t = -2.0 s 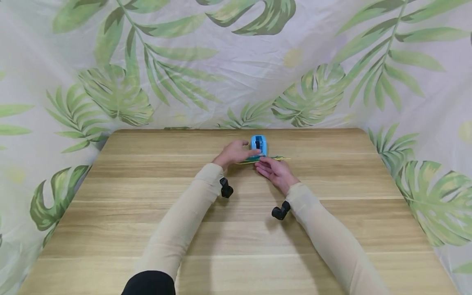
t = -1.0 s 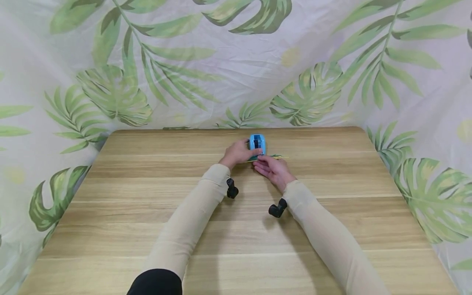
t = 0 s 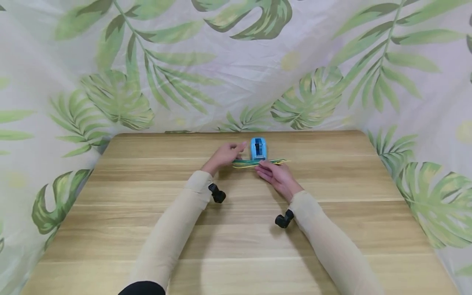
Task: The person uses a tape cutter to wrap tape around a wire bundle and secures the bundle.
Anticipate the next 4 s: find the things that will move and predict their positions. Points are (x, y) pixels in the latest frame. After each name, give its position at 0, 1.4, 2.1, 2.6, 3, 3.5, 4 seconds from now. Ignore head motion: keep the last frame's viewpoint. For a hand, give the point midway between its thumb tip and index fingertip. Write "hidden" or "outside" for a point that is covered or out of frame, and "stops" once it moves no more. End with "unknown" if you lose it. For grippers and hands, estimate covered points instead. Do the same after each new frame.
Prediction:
left hand: (236, 146) (233, 160) (233, 161) (233, 162) (232, 163) (226, 162) (221, 167)
right hand: (251, 161) (251, 166) (248, 164) (247, 166) (249, 169) (257, 167) (261, 169)

